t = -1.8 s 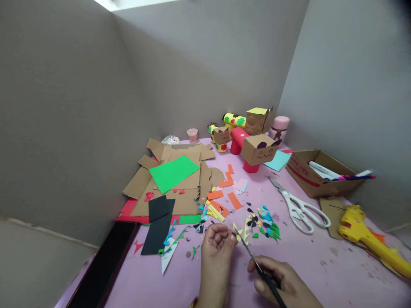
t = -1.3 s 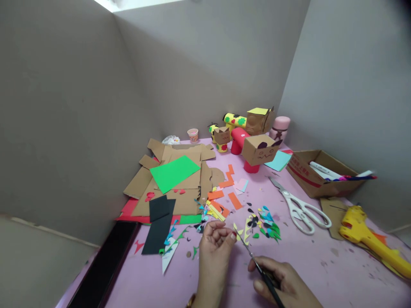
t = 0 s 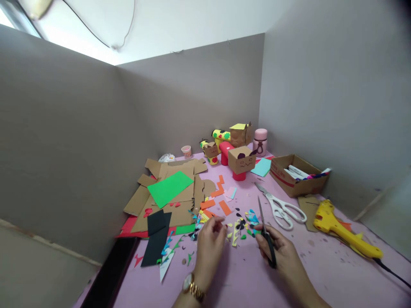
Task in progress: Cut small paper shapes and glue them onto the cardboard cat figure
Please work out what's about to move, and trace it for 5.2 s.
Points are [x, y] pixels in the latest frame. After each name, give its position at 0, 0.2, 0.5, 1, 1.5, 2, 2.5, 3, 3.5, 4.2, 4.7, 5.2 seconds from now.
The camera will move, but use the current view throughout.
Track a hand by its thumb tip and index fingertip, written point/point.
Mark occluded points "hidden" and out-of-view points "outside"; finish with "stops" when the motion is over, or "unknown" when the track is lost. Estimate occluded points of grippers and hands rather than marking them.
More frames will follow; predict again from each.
black-handled scissors: [265, 233] [264, 234] [264, 235] [263, 234] [286, 221] stops
left hand: [226, 227]/[227, 222] [236, 249]/[240, 249] [215, 244]/[220, 245] [196, 233]/[203, 223] [222, 235]/[229, 231] [246, 236]/[255, 232] [246, 232]/[255, 231] [238, 225]/[245, 221] [220, 221]/[225, 218] [232, 230]/[237, 234] [240, 235]/[250, 234] [241, 236]/[252, 226]
right hand: [254, 231]/[254, 229] [251, 236]/[253, 230] [253, 236]/[254, 232] [253, 234]/[253, 231] [276, 218]/[273, 218] stops

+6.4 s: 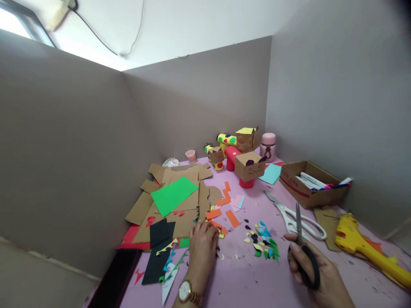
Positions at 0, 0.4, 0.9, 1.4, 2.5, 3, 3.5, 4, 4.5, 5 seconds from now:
black-handled scissors: [300, 242] [277, 254] [279, 255] [277, 256] [286, 254] [264, 270] [259, 276] stops
yellow paper strip: hidden [246, 247] [269, 285] [269, 294] [267, 280] [246, 265] [247, 266] [247, 266] [245, 263] [240, 254]
left hand: [215, 232]/[220, 234] [242, 245]/[244, 247] [265, 267]/[266, 280] [268, 274]/[267, 288] [266, 284]/[260, 271] [250, 258]/[249, 268] [251, 260]/[249, 271] [253, 261]/[249, 272] [251, 258]/[248, 270] [244, 254]/[241, 264]
right hand: [290, 242]/[285, 238] [263, 262]/[264, 250] [263, 266]/[265, 250] [260, 269]/[263, 250] [266, 266]/[273, 247] [258, 284]/[252, 273] [254, 293]/[248, 286] [257, 296]/[249, 288] [257, 294]/[253, 290] [256, 292]/[253, 288]

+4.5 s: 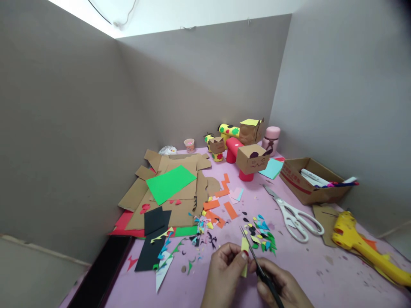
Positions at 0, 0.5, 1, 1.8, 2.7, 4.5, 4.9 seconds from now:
black-handled scissors: [259, 269] [260, 269] [260, 269] [256, 273] [257, 274] hidden [253, 282]
yellow paper strip: [245, 256] [240, 246] [233, 244] [228, 242] [231, 234] [227, 245] [228, 246]
left hand: [251, 251]/[246, 263] [244, 247]/[239, 256] [237, 241]/[233, 250] [243, 246]/[243, 255] [241, 245]/[239, 255] [225, 238]/[224, 244] [227, 239]/[227, 246]

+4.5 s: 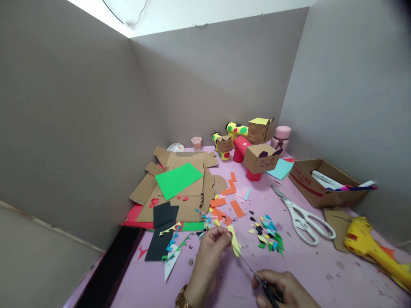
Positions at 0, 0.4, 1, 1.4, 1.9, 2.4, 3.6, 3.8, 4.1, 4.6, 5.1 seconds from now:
black-handled scissors: hidden [259, 279] [260, 281] [260, 281] [258, 269] [262, 267] [266, 266] [265, 266] [265, 268] [262, 270] [261, 270]
yellow paper strip: [234, 240] [235, 242] [235, 244] [234, 242] [237, 235] [246, 240] [243, 237] [241, 235] [238, 234] [232, 234] [236, 240]
left hand: [232, 234]/[231, 239] [234, 235]/[234, 242] [235, 237]/[235, 243] [233, 235]/[231, 241] [235, 236]/[227, 238] [251, 250]/[246, 256] [243, 241]/[239, 248] [239, 238]/[236, 245] [233, 234]/[230, 242] [236, 233]/[234, 240] [246, 239]/[245, 248]

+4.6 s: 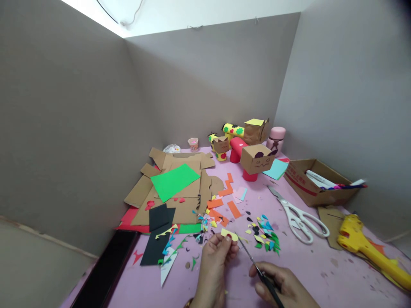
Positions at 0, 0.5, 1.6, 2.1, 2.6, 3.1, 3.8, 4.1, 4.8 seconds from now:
yellow paper strip: [229, 235] [233, 241] [239, 247] [243, 244] [244, 244] [245, 244] [240, 245] [238, 244] [234, 241]
left hand: [233, 235]/[231, 241] [243, 240]/[242, 250] [248, 246]/[249, 263] [244, 244]/[250, 265] [245, 246]/[253, 268] [247, 248]/[255, 269] [244, 243]/[249, 262] [240, 241]/[245, 257] [242, 243]/[240, 256]
right hand: [254, 286]/[251, 283] [252, 285]/[249, 283] [254, 284]/[242, 273] [251, 284]/[241, 277] [253, 280]/[242, 271] [254, 280]/[243, 272] [255, 279]/[248, 277] [254, 279]/[251, 279] [253, 285]/[250, 283]

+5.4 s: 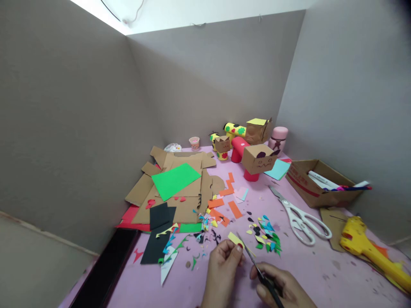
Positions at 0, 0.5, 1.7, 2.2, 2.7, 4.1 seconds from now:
yellow paper strip: [236, 240] [236, 236] [240, 235] [235, 247] [236, 250] [242, 241]
left hand: [243, 243]/[240, 259] [242, 241]/[240, 254] [241, 244]/[240, 250] [233, 237]/[234, 245] [233, 240]/[234, 245] [248, 249]/[243, 257]
right hand: [255, 288]/[252, 286] [254, 288]/[251, 287] [256, 290]/[252, 287] [252, 302]/[255, 299] [253, 303]/[257, 301] [254, 283]/[241, 270]

